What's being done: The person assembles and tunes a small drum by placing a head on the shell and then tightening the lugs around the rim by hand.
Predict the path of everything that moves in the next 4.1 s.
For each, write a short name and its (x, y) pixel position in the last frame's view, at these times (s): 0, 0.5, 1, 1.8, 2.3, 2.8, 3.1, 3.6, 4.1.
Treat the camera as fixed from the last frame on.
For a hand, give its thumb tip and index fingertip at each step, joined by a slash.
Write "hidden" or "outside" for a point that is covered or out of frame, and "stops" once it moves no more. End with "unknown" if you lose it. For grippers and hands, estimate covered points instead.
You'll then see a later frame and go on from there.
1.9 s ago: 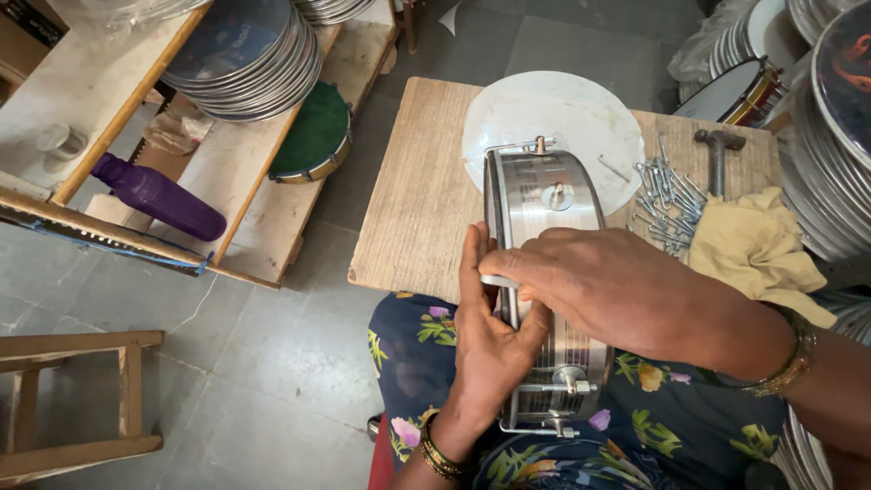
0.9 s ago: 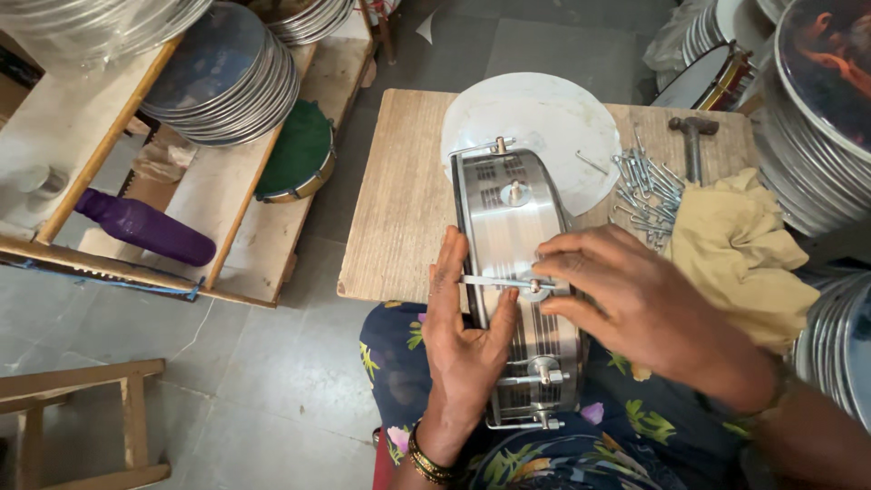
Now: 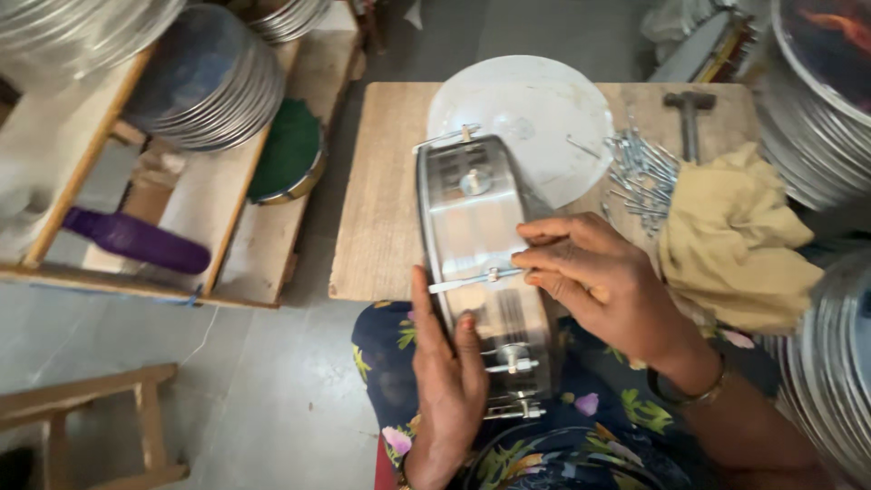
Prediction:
steel drum: (490, 269) (498, 268) (515, 266) (509, 275) (513, 275) (516, 275) (511, 275) stops
metal hook tension rod: (476, 280) (481, 290) (497, 297) (508, 295) (508, 292) (516, 295) (512, 290) (510, 286) (514, 279)
small metal nut: hidden hidden hidden (565, 288) (560, 286) (565, 290) (560, 283) (561, 276) (561, 270)
left hand: (463, 318)/(414, 272) (467, 328)/(418, 281) (480, 332)/(432, 283) (483, 331)/(438, 281) (485, 331)/(438, 280) (489, 333)/(444, 280) (491, 329)/(446, 277) (492, 327)/(446, 273) (496, 320)/(449, 267)
right hand: (538, 277)/(523, 252) (677, 215)/(677, 207) (653, 236)/(652, 230) (577, 291)/(568, 275) (559, 295)/(564, 274) (565, 299)/(566, 273) (565, 284)/(566, 270) (560, 276)/(570, 262) (560, 282)/(567, 260)

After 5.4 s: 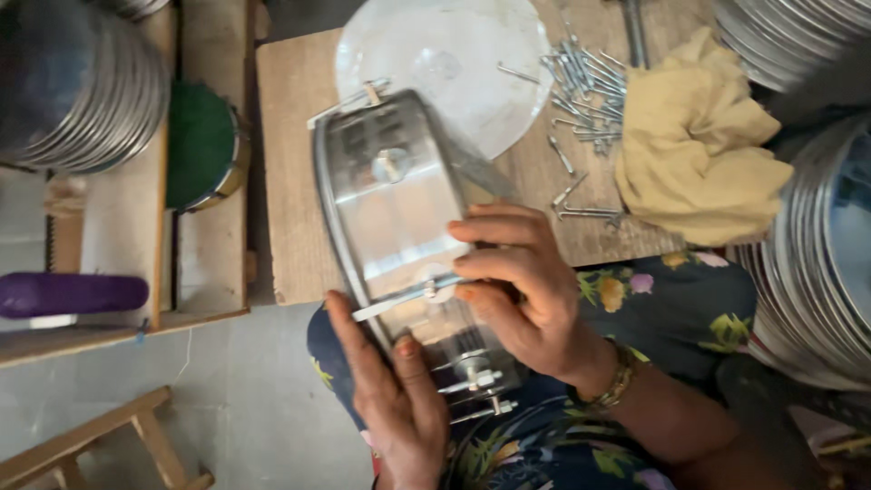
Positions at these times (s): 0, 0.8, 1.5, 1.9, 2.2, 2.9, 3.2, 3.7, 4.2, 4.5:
steel drum: (415, 245) (425, 276) (425, 281) (425, 280) (423, 278) (432, 280) stops
metal hook tension rod: (406, 297) (432, 306) (431, 308) (431, 311) (433, 312) (440, 320) (449, 321) (445, 322) stops
small metal nut: (460, 279) (487, 287) (482, 292) (479, 294) (476, 299) (483, 308) (481, 321) stops
left hand: (398, 341)/(327, 300) (415, 354)/(346, 306) (421, 353)/(353, 306) (420, 356)/(350, 312) (420, 358)/(352, 313) (427, 362)/(362, 318) (433, 364)/(368, 320) (429, 364)/(366, 314) (421, 365)/(358, 318) (425, 368)/(362, 323)
right hand: (455, 286)/(465, 263) (485, 296)/(493, 271) (479, 299)/(491, 270) (481, 301)/(485, 275) (476, 310)/(484, 279) (486, 276)/(496, 202) (486, 321)/(498, 241) (482, 334)/(487, 287) (491, 324)/(493, 290) (491, 330)/(495, 298)

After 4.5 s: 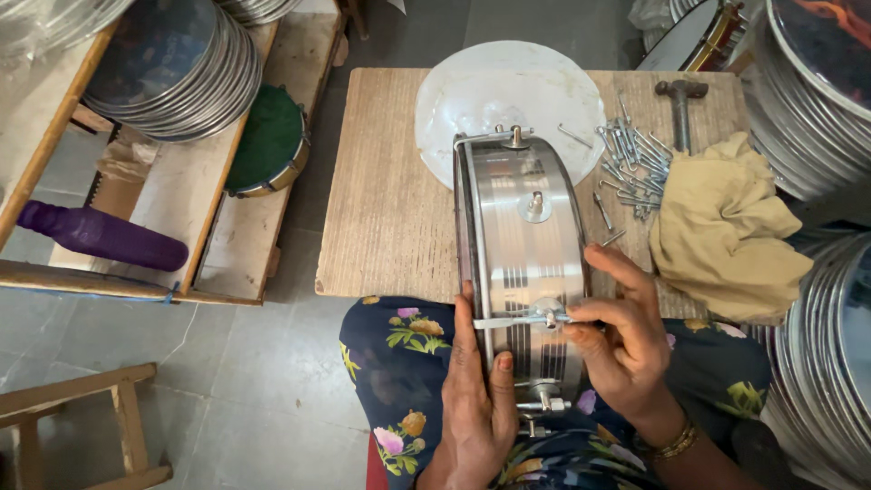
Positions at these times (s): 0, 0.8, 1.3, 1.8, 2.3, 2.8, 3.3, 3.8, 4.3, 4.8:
right hand: (572, 328)/(575, 304) (577, 324)/(575, 306) (574, 333)/(577, 309) (579, 327)/(574, 305) (577, 329)/(579, 307) (577, 331)/(580, 317) (641, 343)/(585, 300) (632, 367)/(581, 320) (618, 370)/(578, 320) (571, 342)/(572, 317)

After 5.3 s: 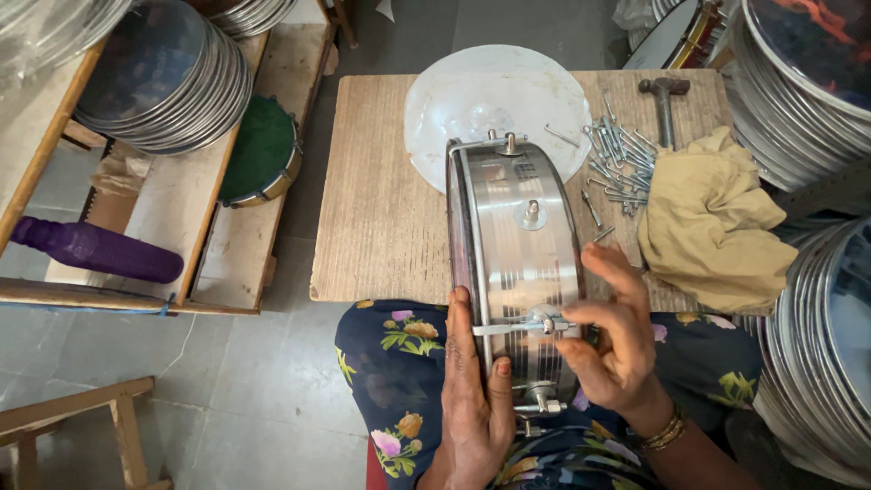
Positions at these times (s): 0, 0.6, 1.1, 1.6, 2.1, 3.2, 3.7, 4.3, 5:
steel drum: (517, 280) (514, 278) (514, 282) (514, 291) (515, 285) (516, 283) (514, 279) (510, 283) (476, 280)
metal hook tension rod: (521, 327) (519, 322) (519, 324) (524, 326) (522, 326) (528, 341) (526, 344) (519, 341) (465, 362)
small metal nut: (559, 324) (553, 320) (553, 322) (555, 325) (557, 325) (550, 338) (556, 342) (542, 339) (481, 360)
left hand: (496, 357)/(453, 302) (497, 354)/(452, 299) (497, 358)/(453, 302) (500, 358)/(459, 305) (504, 360)/(457, 303) (495, 334)/(449, 264) (495, 316)/(473, 252) (477, 312)/(459, 249) (423, 309)/(401, 265)
right hand: (561, 335)/(565, 309) (557, 322)/(557, 310) (553, 326)/(559, 303) (554, 325)/(556, 311) (546, 337)/(562, 311) (540, 354)/(555, 324) (551, 355)/(560, 327) (538, 350)/(547, 325) (583, 277)/(579, 263)

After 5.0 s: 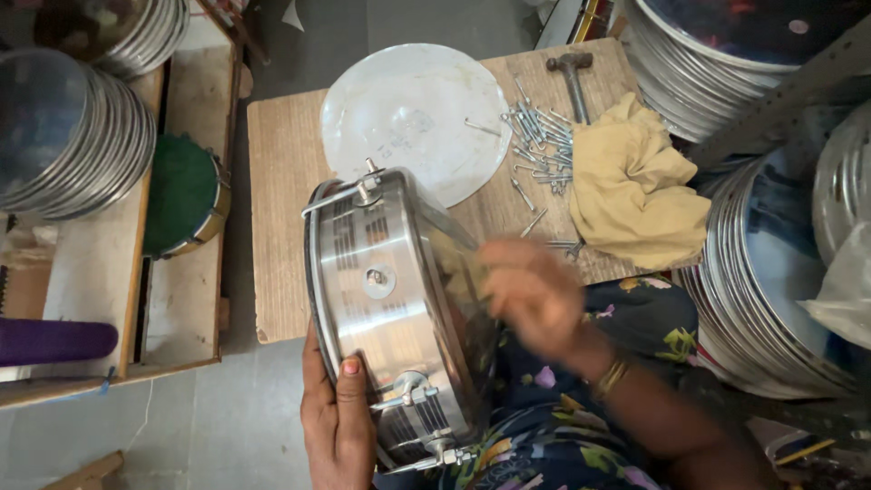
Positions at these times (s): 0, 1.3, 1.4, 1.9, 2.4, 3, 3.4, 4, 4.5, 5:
steel drum: (401, 313) (440, 333) (441, 336) (433, 351) (425, 353) (423, 348) (430, 333) (449, 331) (387, 352) (426, 347)
metal hook tension rod: (403, 400) (465, 404) (467, 405) (460, 415) (461, 420) (462, 417) (460, 410) (461, 415) (379, 484) outside
small metal nut: (419, 395) (485, 401) (486, 402) (482, 411) (482, 418) (483, 417) (479, 408) (479, 412) (405, 479) outside
metal hook tension rod: (533, 223) hidden hidden (404, 257) (402, 272) (419, 286) (442, 285) (430, 293) (331, 372) (397, 413)
left hand: (349, 358)/(324, 313) (422, 361)/(384, 302) (424, 361)/(385, 304) (421, 366)/(383, 307) (421, 371)/(379, 309) (422, 368)/(375, 306) (417, 364)/(371, 300) (402, 350)/(356, 290) (314, 423)/(276, 375) (375, 454)/(331, 407)
right hand: (504, 291)/(497, 278) (540, 217)/(543, 215) (544, 193)/(547, 190) (420, 282)/(370, 243) (412, 300)/(363, 267) (433, 309)/(389, 283) (471, 241)/(445, 205) (514, 247)/(502, 244) (470, 289)/(449, 297) (481, 276)/(463, 280)

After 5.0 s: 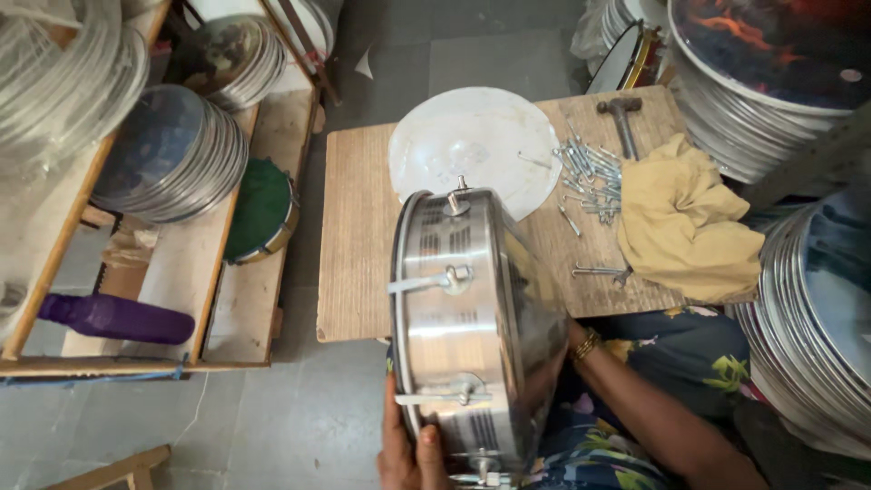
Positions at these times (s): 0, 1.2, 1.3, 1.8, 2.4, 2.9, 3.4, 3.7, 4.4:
steel drum: (474, 338) (486, 292) (490, 291) stops
metal hook tension rod: (476, 479) (484, 414) (490, 409) (497, 402) (502, 401) stops
small metal nut: (494, 479) (499, 416) (504, 409) (513, 401) stops
metal hook tension rod: (442, 399) (454, 339) (459, 334) (480, 320) (491, 314) stops
left hand: (424, 427)/(386, 384) (435, 355)/(395, 321) (440, 352)/(402, 316) (458, 351)/(431, 337) (467, 347)/(439, 325) (470, 346)/(432, 310) (472, 345)/(429, 298) stops
right hand: (520, 294)/(503, 298) (610, 231)/(608, 224) (607, 228)/(604, 221) (597, 221)/(600, 209) (554, 310)/(543, 297) (549, 315)/(549, 296) (553, 314)/(553, 293) (548, 321)/(551, 300) (556, 306)/(554, 299)

